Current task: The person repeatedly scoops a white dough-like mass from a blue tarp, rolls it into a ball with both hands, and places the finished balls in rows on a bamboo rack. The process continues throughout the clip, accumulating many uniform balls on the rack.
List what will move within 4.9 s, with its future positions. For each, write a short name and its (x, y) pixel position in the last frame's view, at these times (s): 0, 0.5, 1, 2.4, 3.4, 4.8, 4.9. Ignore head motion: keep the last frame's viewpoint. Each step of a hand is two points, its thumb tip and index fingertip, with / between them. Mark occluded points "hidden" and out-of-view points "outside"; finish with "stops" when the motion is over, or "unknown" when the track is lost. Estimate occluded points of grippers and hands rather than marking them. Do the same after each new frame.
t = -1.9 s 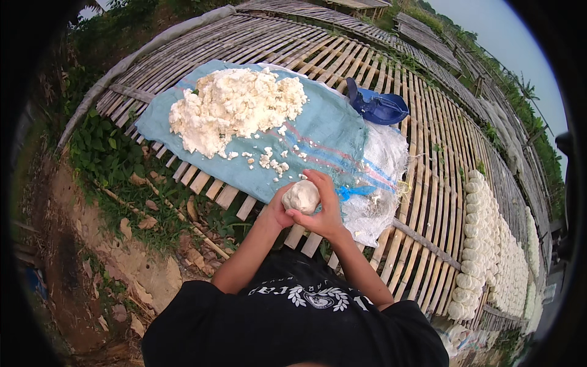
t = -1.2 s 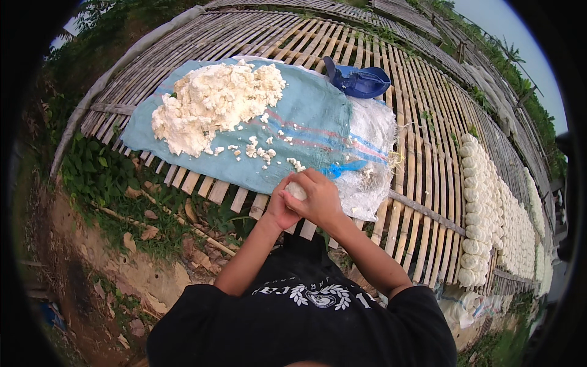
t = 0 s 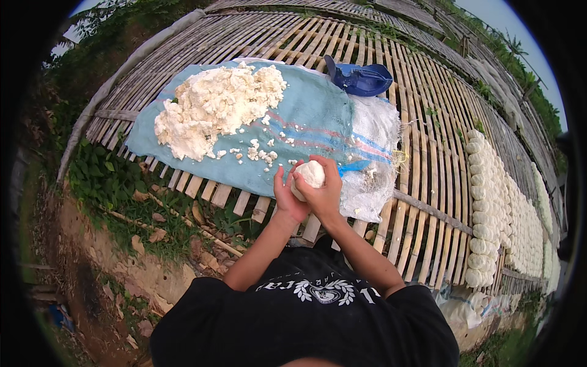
white dough ball: (309, 177) (300, 177) (330, 178) (454, 187) (458, 184) (454, 187) (452, 187)
left hand: (284, 166)/(307, 163) (286, 158)/(311, 157) (316, 151)/(342, 157) (440, 170)/(449, 173) (447, 173)/(457, 179) (441, 172)/(450, 181) (443, 173)/(449, 179)
right hand: (290, 184)/(306, 157) (284, 188)/(297, 155) (315, 184)/(338, 152) (455, 179)/(463, 175) (454, 185)/(468, 172) (454, 181)/(465, 177) (451, 189)/(467, 173)

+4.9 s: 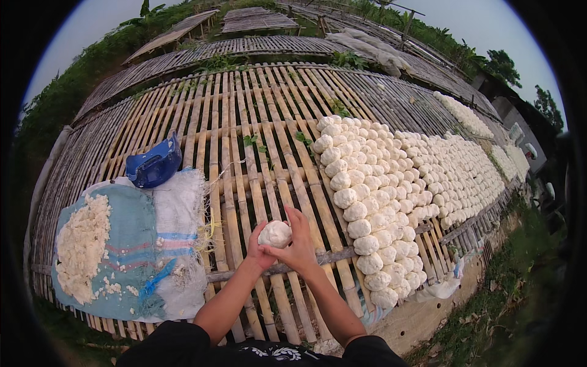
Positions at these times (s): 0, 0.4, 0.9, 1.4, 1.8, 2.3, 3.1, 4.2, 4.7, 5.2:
white dough ball: (274, 236) (312, 185) (317, 124) (317, 136) stops
left hand: (264, 220)/(280, 218) (292, 223)/(286, 211) (298, 243)/(293, 228) (298, 243)/(295, 231) (297, 244)/(295, 232) (297, 242)/(294, 232) (292, 239)/(290, 229) (284, 232)/(284, 226) stops
right hand: (264, 246)/(284, 210) (312, 181)/(314, 178) (312, 128)/(319, 120) (313, 140)/(320, 129) (310, 139)/(315, 129) (313, 150)/(315, 139) (327, 190)/(329, 176) (344, 249)/(346, 231) (354, 281)/(355, 264) (396, 299)/(410, 295)

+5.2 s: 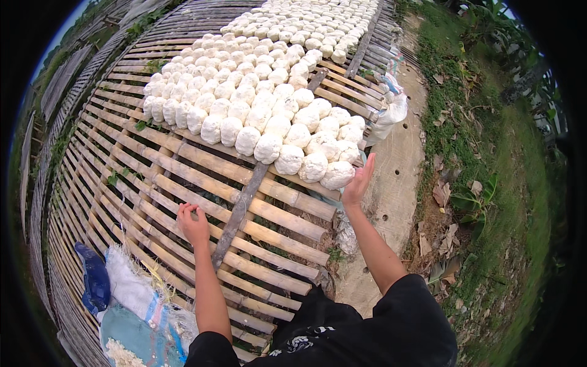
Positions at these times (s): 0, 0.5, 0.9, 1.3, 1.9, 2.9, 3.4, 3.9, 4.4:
left hand: (198, 209)/(195, 208) (197, 209)/(195, 208) (196, 209)/(194, 209) (199, 210)/(196, 210) (188, 292)/(184, 291) outside outside outside outside
right hand: (352, 167)/(363, 151) (334, 174)/(349, 166) (349, 164)/(362, 156) (350, 160)/(363, 153) (334, 153)/(356, 142) (170, 351)/(158, 344) outside/(143, 363) outside outside

